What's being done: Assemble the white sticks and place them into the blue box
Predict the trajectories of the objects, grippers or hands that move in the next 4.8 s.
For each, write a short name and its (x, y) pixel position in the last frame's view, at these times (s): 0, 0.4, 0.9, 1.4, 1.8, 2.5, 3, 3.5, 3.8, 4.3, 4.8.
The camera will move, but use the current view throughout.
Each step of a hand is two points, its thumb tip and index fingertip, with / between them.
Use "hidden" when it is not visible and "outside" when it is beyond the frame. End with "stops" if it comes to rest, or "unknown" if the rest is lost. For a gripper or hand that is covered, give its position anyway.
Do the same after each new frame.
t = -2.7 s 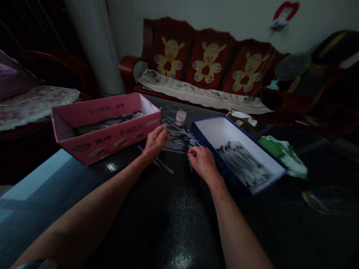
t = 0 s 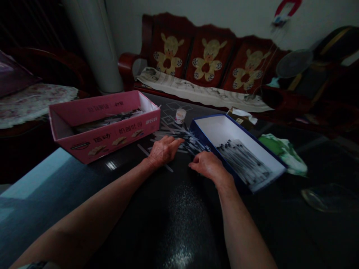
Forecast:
translucent white stick: (171, 144) (171, 144) (174, 144) (174, 144) (174, 144) (175, 146) (175, 146) (176, 146) (176, 146) (176, 146) (172, 133)
small black tip: (190, 164) (189, 147) (184, 144) (183, 144) (183, 144) (185, 146) (185, 145) (185, 146) (185, 146) (184, 146) (181, 148)
left hand: (178, 145)/(182, 141) (180, 145)/(181, 142) (180, 147)/(182, 143) (181, 147)/(183, 144) (181, 148)/(182, 148) (183, 149)/(184, 148) (183, 149)/(185, 148) (183, 150)/(185, 149) (184, 150)/(184, 149) (184, 150)/(184, 149) (171, 130)/(173, 137)
right hand: (192, 164)/(193, 166) (191, 148)/(189, 147) (185, 145)/(184, 141) (184, 145)/(184, 142) (184, 145)/(183, 143) (187, 144)/(186, 152) (187, 145)/(186, 152) (188, 144)/(187, 154) (187, 144)/(186, 152) (186, 145)/(186, 155) (181, 143)/(179, 152)

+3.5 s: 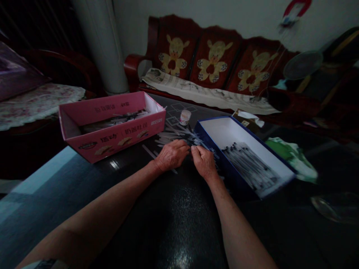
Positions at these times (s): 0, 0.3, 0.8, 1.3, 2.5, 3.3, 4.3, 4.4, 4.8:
translucent white stick: (181, 148) (181, 148) (180, 148) (177, 135) (177, 148) (181, 151) stops
short translucent cap: hidden hidden hidden hidden (202, 158) (195, 152) (191, 149) stops
left hand: (188, 152)/(189, 151) (189, 152)/(189, 151) (189, 152)/(189, 151) (177, 132)/(178, 139) (186, 150)/(186, 146) (188, 154)/(191, 149) (187, 150)/(184, 154) (188, 151)/(184, 155) (188, 153)/(184, 157)
right hand: (193, 146)/(192, 156) (193, 147)/(191, 154) (191, 147)/(191, 157) (186, 145)/(184, 154) (205, 164)/(201, 166) (200, 154)/(196, 152) (194, 147)/(191, 146) (194, 147)/(191, 146) (193, 149)/(191, 150)

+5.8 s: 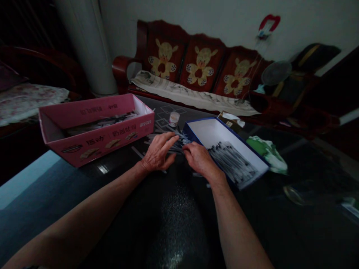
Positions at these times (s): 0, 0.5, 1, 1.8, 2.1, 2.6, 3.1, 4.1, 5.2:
translucent white stick: (176, 148) (242, 154) (231, 150) (228, 154) hidden hidden hidden hidden hidden
translucent white stick: (163, 170) (163, 170) (163, 170) (163, 170) (163, 170) (155, 165) (165, 153) (164, 147) (161, 145)
left hand: (174, 154)/(179, 137) (167, 145)/(172, 132) (165, 144)/(172, 134) (165, 145)/(172, 135) (160, 138)/(164, 130) (151, 133)/(153, 126) (167, 138)/(163, 147) (171, 148)/(171, 145) (167, 144)/(167, 143)
right hand: (186, 150)/(182, 150) (248, 157)/(246, 158) (231, 149)/(227, 145) (217, 142)/(216, 141) (216, 136)/(214, 133) (160, 169)/(159, 168) (165, 161)/(164, 160) (190, 155)/(190, 155) (186, 154)/(183, 154)

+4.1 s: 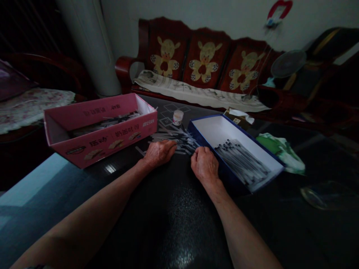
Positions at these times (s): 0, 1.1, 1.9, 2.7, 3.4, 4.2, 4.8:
left hand: (175, 147)/(176, 144) (171, 143)/(171, 142) (180, 151)/(181, 147) (175, 146)/(178, 141) (179, 152)/(182, 147) stops
right hand: (196, 154)/(196, 154) (192, 153)/(189, 153) (193, 150)/(187, 147) (191, 159)/(186, 158) (188, 152)/(185, 148) (186, 154)/(183, 151) (185, 151)/(184, 148)

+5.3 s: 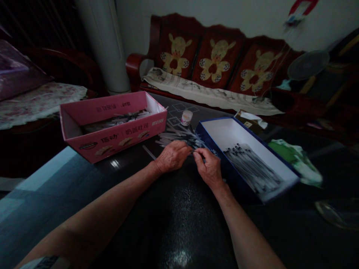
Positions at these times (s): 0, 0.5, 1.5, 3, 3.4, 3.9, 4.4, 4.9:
translucent white stick: (183, 150) (184, 150) (182, 151) (187, 145) (175, 145) (178, 145) (178, 148) (179, 148)
left hand: (190, 153)/(192, 151) (191, 153)/(192, 152) (189, 153)/(191, 151) (189, 146)/(188, 144) (178, 134)/(180, 132) (185, 146)/(188, 139) (186, 150)/(190, 143) (187, 150)/(191, 144)
right hand: (196, 153)/(194, 154) (198, 153)/(195, 155) (195, 155)/(194, 154) (205, 146)/(198, 154) (185, 156)/(179, 159) (200, 159)/(194, 156) (202, 159)/(195, 156) (201, 159)/(195, 159)

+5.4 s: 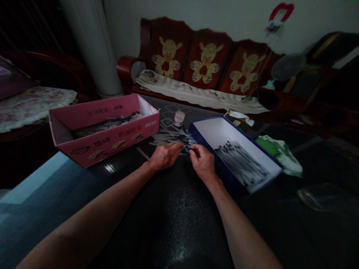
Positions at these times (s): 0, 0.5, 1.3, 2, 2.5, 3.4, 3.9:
left hand: (180, 151)/(184, 144) (180, 152)/(185, 147) (180, 153)/(182, 152) (177, 147)/(177, 145) (177, 148)/(178, 147) (179, 149)/(179, 147) (182, 153)/(184, 147)

